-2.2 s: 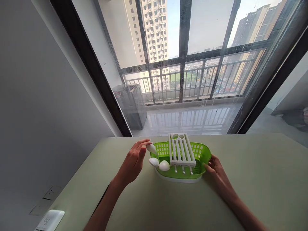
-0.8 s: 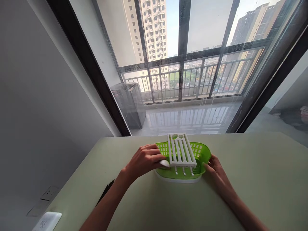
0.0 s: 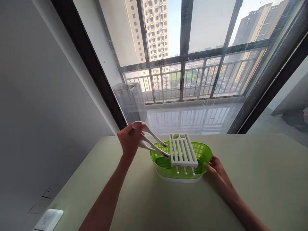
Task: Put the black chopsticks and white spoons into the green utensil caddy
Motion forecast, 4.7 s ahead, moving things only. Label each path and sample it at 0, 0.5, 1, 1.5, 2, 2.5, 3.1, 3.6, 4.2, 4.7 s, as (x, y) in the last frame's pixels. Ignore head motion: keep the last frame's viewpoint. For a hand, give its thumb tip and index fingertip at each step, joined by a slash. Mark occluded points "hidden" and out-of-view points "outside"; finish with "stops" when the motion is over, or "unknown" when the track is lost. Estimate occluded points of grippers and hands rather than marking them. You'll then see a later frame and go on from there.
bunch of white spoons: (148, 138) (138, 131) (123, 169) (118, 200) (121, 205) (124, 208) (126, 208) (123, 208) (123, 201) (123, 201)
green utensil caddy: (181, 161) (181, 161) (181, 161) (181, 161) (181, 161) (181, 161) (181, 161) (181, 161) (181, 161) (145, 150)
left hand: (142, 125)/(143, 129) (127, 112)/(130, 124) (123, 135)/(120, 153) (124, 168)/(119, 180) (134, 180)/(123, 190) (137, 182)/(125, 192) (136, 180)/(130, 186) (137, 176)/(131, 178) (218, 189)/(209, 156) (147, 150)/(150, 140)

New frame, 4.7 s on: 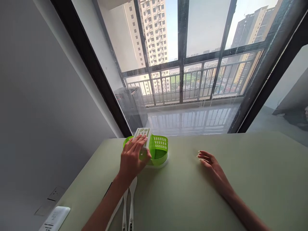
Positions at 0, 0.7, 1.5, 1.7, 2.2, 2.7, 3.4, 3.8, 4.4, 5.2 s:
green utensil caddy: (146, 150) (126, 150) stops
left hand: (147, 149)/(150, 140) (154, 172)/(157, 161) (195, 204)/(195, 177) (194, 204)/(195, 178) (194, 204)/(195, 178) (195, 205)/(196, 179) (198, 206)/(198, 179) (197, 206)/(198, 179) (198, 207)/(198, 179) (199, 207)/(198, 180)
right hand: (203, 159)/(201, 153) (197, 161)/(195, 158) (191, 181)/(189, 182) (192, 182)/(189, 183) (192, 182)/(189, 183) (192, 182)/(189, 182) (194, 182)/(189, 181) (194, 182)/(189, 181) (194, 182)/(189, 181) (194, 183)/(191, 183)

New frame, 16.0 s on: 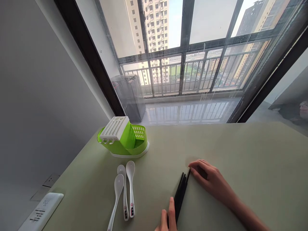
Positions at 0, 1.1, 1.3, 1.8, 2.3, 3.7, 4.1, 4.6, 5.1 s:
bunch of white spoons: (124, 191) (124, 191) (126, 185) (122, 188) (126, 184) (206, 188) (208, 193) (214, 197) (212, 199)
right hand: (192, 168)/(190, 171) (192, 168)/(190, 171) (192, 169)/(190, 171) (192, 169)/(190, 171) (192, 169)/(190, 171) (197, 162)/(189, 162) (192, 166)/(187, 165) (191, 169)/(187, 168) (191, 171)/(187, 169)

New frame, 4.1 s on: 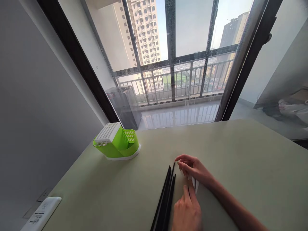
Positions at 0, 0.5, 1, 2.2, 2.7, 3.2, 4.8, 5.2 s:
green utensil caddy: (116, 142) (116, 142) (116, 142) (132, 139) (139, 137) (142, 137) (180, 140) (179, 140)
left hand: (191, 213)/(189, 181) (210, 214)/(195, 185) (158, 148)/(157, 139) (132, 140)/(127, 132) (136, 138)/(126, 127) (137, 138)/(139, 138) (173, 162)/(172, 145) (169, 160)/(173, 146)
right hand: (178, 162)/(175, 163) (177, 165)/(176, 165) (177, 167)/(175, 166) (181, 167)/(179, 166) (186, 160)/(183, 160) (186, 160)/(183, 160) (203, 152)/(203, 147) (204, 150)/(202, 146)

